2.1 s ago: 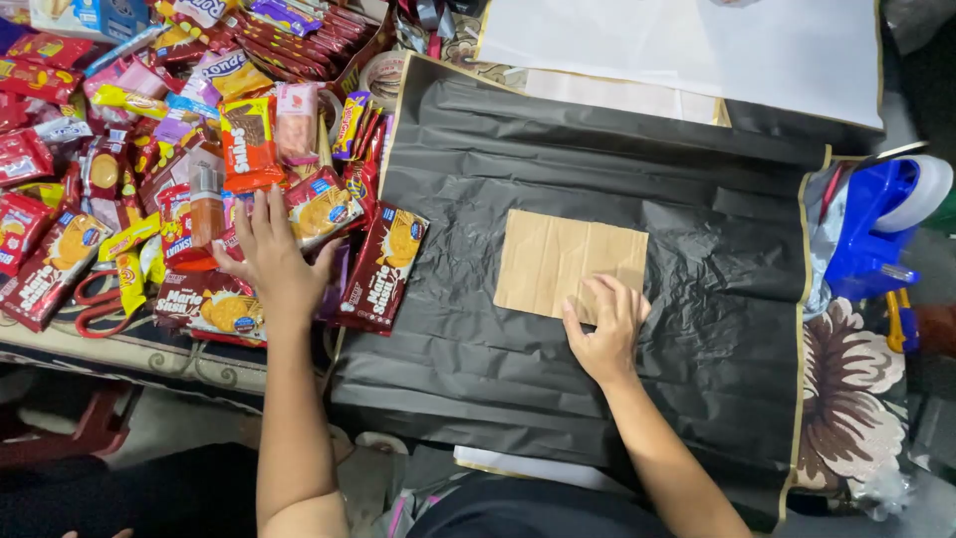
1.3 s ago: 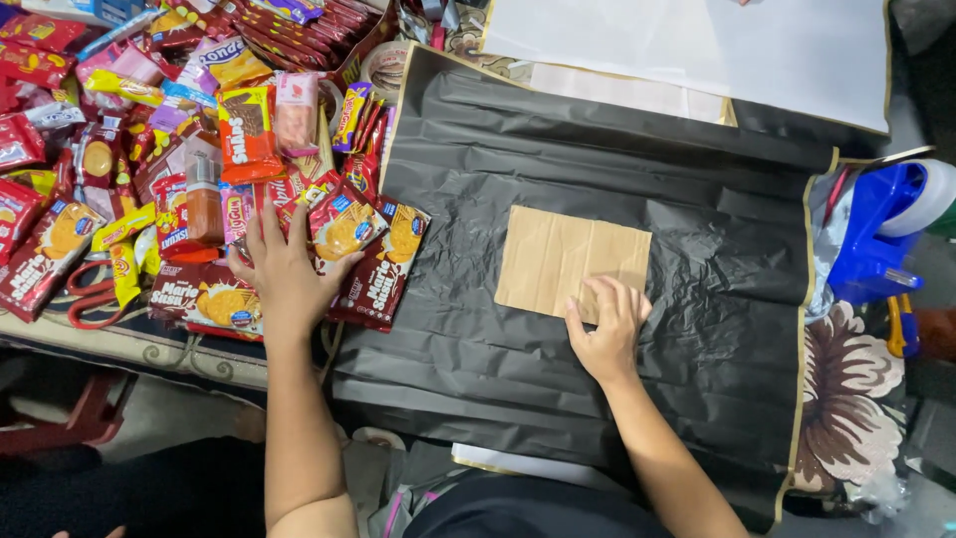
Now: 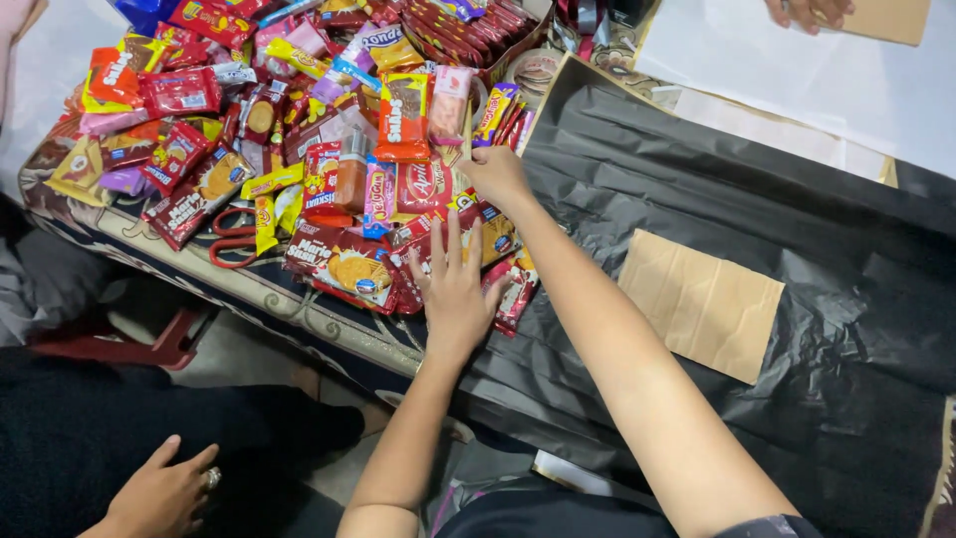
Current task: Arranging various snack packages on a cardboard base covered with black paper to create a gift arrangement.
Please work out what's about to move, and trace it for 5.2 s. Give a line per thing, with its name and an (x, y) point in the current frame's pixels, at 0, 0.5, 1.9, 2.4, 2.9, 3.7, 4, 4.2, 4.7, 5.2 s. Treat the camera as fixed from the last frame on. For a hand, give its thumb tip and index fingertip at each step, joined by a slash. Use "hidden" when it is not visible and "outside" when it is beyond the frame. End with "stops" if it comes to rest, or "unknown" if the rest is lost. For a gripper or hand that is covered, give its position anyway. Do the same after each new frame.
Apilo wafer pack, red and gold: (429, 179) (425, 169) (477, 100) (686, 229) (726, 307) (724, 293) (721, 292) stops
red Marie Susu biscuit packet: (466, 247) (463, 241) (456, 236) (438, 253) (447, 248) stops
left hand: (513, 275)/(477, 223) (499, 274)/(466, 224) (478, 252)/(432, 204) (527, 250)/(495, 196) (658, 223)/(659, 210) (657, 226)/(658, 225) (655, 225)/(656, 222) (655, 225)/(655, 221) (653, 225)/(654, 219) (647, 222)/(655, 216)
right hand: (459, 164)/(466, 157) (440, 162)/(449, 153) (511, 95)/(517, 63) (718, 209)/(721, 189) (743, 280)/(737, 264) (783, 259)/(793, 250) (790, 281)/(791, 279) (787, 276)/(787, 276) (787, 279)/(784, 281) (782, 277)/(779, 283)

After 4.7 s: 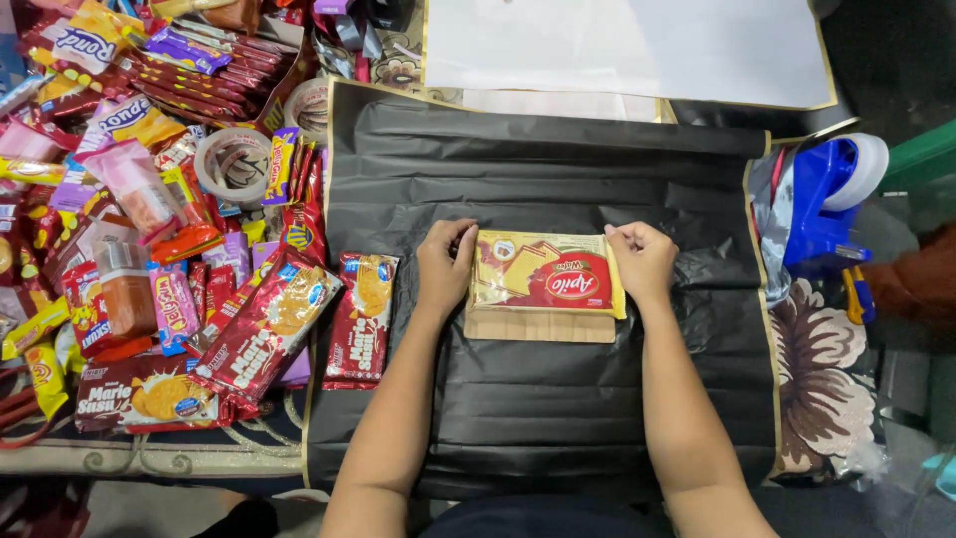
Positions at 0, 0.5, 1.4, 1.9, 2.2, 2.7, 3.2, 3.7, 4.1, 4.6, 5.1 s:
left hand: (473, 228)/(474, 221) (466, 228)/(472, 219) (471, 229)/(474, 219) (468, 230)/(472, 219) (465, 230)/(471, 222) (480, 234)/(484, 222) (465, 229)/(473, 220) (466, 231)/(468, 231) (510, 300)/(493, 217) (492, 332)/(485, 224) (479, 302)/(470, 207)
right hand: (613, 232)/(612, 234) (607, 233)/(607, 238) (608, 233)/(609, 241) (559, 277)/(568, 233) (562, 275)/(567, 238) (563, 273)/(568, 240) (562, 274)/(567, 239) (562, 275)/(567, 240) (563, 275)/(568, 238) (563, 275)/(568, 238) (564, 271)/(573, 248)

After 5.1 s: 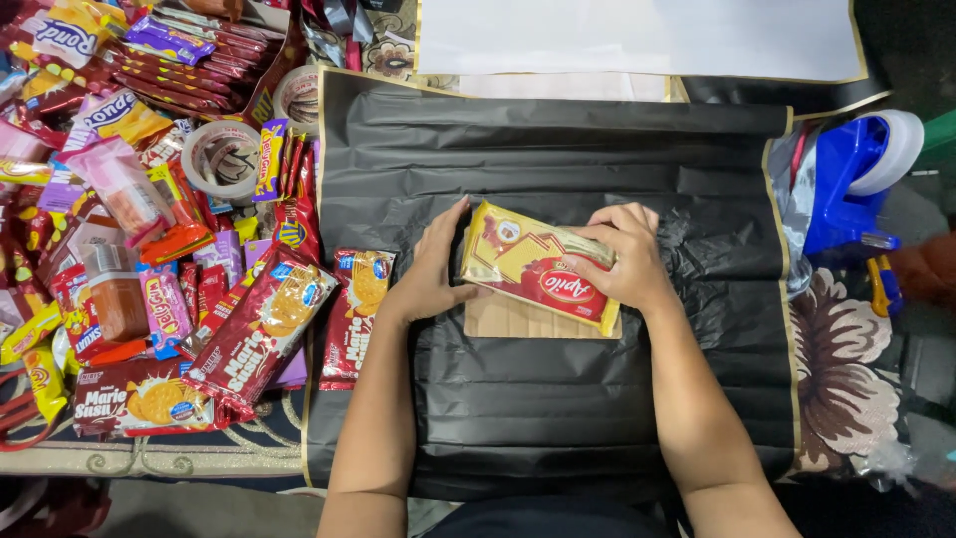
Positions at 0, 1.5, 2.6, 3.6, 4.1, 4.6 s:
Apilo wafer pack, red and gold: (541, 267) (532, 249) (538, 258) (544, 275) (543, 273) (541, 267)
left hand: (479, 295)/(468, 196) (497, 319)/(486, 210) (468, 236)/(459, 241) (474, 254)/(459, 257) (469, 237)/(474, 226) (467, 226)/(471, 219)
right hand: (567, 261)/(577, 237) (554, 292)/(585, 192) (615, 254)/(617, 261) (614, 270)/(630, 279) (616, 265)/(623, 277) (622, 257)/(624, 273)

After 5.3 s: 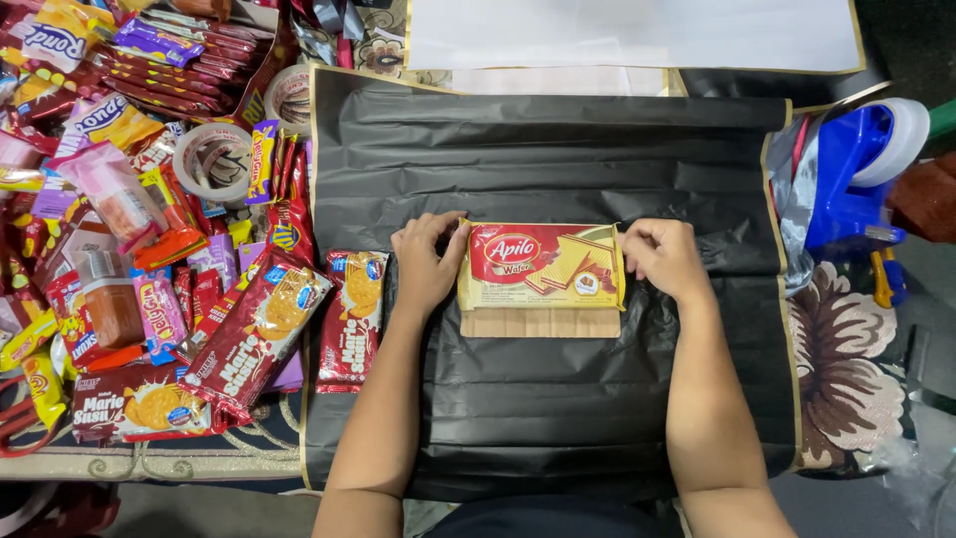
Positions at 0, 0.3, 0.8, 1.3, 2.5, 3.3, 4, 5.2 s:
right hand: (626, 245)/(620, 256) (621, 236)/(618, 217) (620, 246)/(611, 223) (624, 247)/(611, 224) (620, 233)/(609, 221) (623, 241)/(610, 229) (622, 248)/(609, 236) (620, 234)/(609, 225)

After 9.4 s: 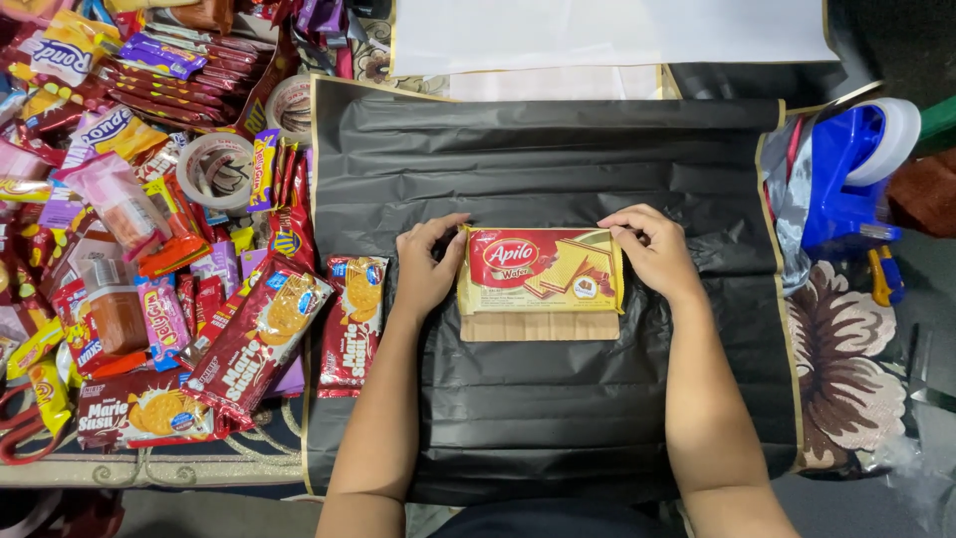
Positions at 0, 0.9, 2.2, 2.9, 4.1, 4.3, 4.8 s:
left hand: (462, 235)/(467, 219) (459, 236)/(470, 225) (419, 217)/(433, 218) (407, 215)/(412, 208) (232, 178)/(218, 193) (227, 190)/(219, 192) (246, 211)/(212, 184)
right hand: (617, 230)/(604, 223) (616, 235)/(603, 225) (628, 212)/(619, 207) (642, 363)/(670, 335) (631, 366)/(644, 339) stops

